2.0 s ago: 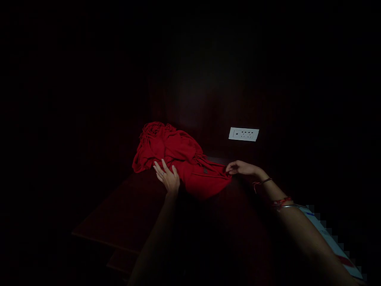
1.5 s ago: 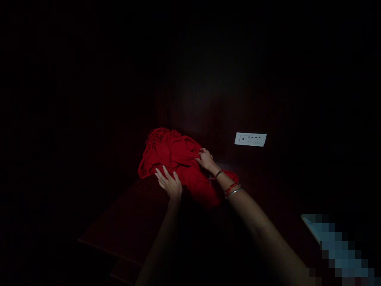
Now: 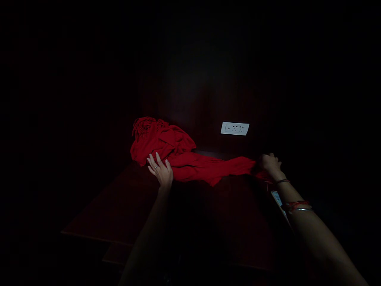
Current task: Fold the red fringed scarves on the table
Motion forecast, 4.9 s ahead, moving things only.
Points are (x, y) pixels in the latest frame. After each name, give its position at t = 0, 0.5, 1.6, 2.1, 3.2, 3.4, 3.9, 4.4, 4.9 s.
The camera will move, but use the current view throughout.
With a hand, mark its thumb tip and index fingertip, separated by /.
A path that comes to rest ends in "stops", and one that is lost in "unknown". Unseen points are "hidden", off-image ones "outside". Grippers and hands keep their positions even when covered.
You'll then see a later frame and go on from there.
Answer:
red fringed scarf: hidden (204, 170) (211, 175) (207, 176) (230, 182) (232, 185) (230, 177) (223, 165) (175, 187)
left hand: (167, 161)/(156, 153) (178, 163)/(171, 152) (172, 163)/(170, 156) (173, 163)/(171, 157) (206, 178)/(202, 170) (205, 179)/(206, 176) (200, 162)/(203, 158) (183, 149)/(188, 139) (169, 148)/(175, 147)

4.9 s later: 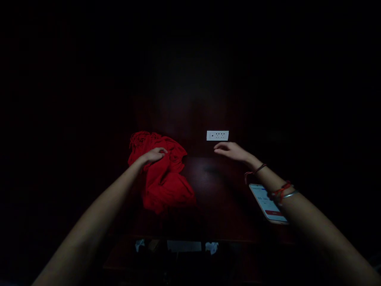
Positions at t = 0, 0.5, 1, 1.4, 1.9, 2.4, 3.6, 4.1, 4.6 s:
red fringed scarf: (167, 187) (174, 179) (206, 166) (204, 181) (200, 182) (202, 171) (181, 144) (188, 166) (180, 159)
left hand: (160, 155)/(165, 153) (179, 149)/(179, 147) (163, 161)/(165, 159) (176, 178)/(177, 173) (178, 171)/(177, 158) (198, 156)/(201, 158) (114, 121)/(110, 122) (132, 150)/(130, 150) (120, 137)/(116, 143)
right hand: (216, 153)/(215, 151) (195, 153)/(194, 154) (236, 133)/(238, 135) (245, 143)/(247, 144) (222, 156)/(223, 159) (224, 162)/(222, 164) (254, 132)/(260, 131) (241, 155)/(246, 156) (249, 144)/(255, 147)

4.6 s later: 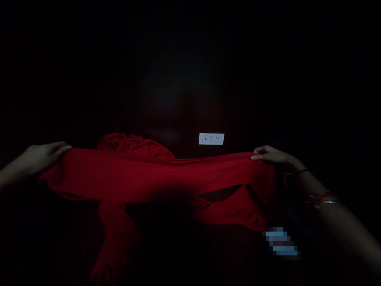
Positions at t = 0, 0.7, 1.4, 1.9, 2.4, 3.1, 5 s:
red fringed scarf: (164, 179) (171, 178) (174, 181) (177, 178) (181, 177) (178, 181) (179, 180)
left hand: (76, 149)/(74, 154) (165, 168)/(167, 162) (184, 184)/(185, 178) (192, 185)/(192, 177) (189, 186)/(191, 178) (194, 184)/(194, 175) unknown
right hand: (253, 158)/(259, 160) (227, 166)/(228, 166) (236, 175)/(235, 172) (236, 174)/(235, 176) (261, 157)/(257, 158) (220, 212)/(211, 187) (221, 189)/(215, 184)

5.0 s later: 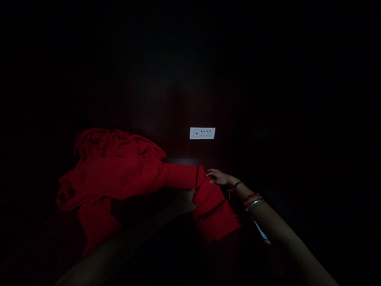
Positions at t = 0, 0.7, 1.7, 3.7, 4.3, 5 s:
red fringed scarf: (170, 176) (167, 180) (167, 185) (173, 188) (168, 189) (167, 180)
right hand: (212, 183)/(207, 178) (212, 165)/(209, 163) (204, 198)/(202, 187) (229, 180)/(225, 178) (213, 178)/(214, 174) (213, 167)/(211, 165)

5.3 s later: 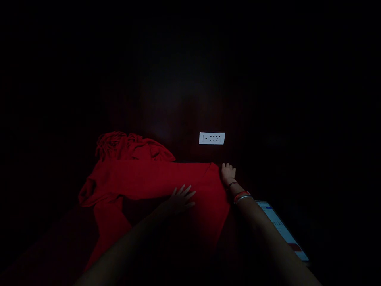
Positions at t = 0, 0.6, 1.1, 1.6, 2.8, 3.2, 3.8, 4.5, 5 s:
red fringed scarf: (176, 180) (177, 184) (175, 184) (175, 186) (175, 201) (175, 195) (178, 181) (175, 180) (176, 182)
left hand: (194, 205)/(194, 191) (198, 206)/(195, 190) (191, 203)/(186, 188) (181, 216)/(180, 197) (161, 263)/(164, 230) (190, 215)/(189, 199) (198, 180)/(198, 174) (199, 177)/(199, 170) (193, 206)/(190, 199)
right hand: (222, 168)/(222, 166) (206, 182)/(208, 174) unknown

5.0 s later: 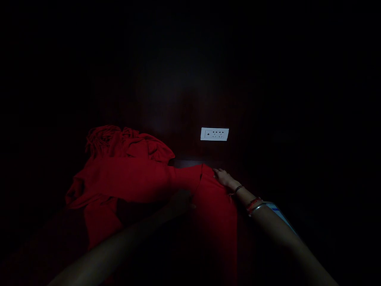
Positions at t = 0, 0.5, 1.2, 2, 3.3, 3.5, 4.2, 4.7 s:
left hand: (195, 207)/(191, 199) (183, 207)/(184, 202) (196, 214)/(194, 196) (180, 212)/(178, 194) (180, 196)/(179, 184) (184, 207)/(185, 191) (187, 215)/(193, 198) (187, 214)/(193, 199)
right hand: (214, 175)/(213, 169) (218, 166)/(216, 163) (199, 186)/(202, 176) (191, 196)/(195, 184) (195, 192)/(199, 179) (194, 200)/(198, 188) (206, 204)/(205, 190) (203, 213)/(201, 197)

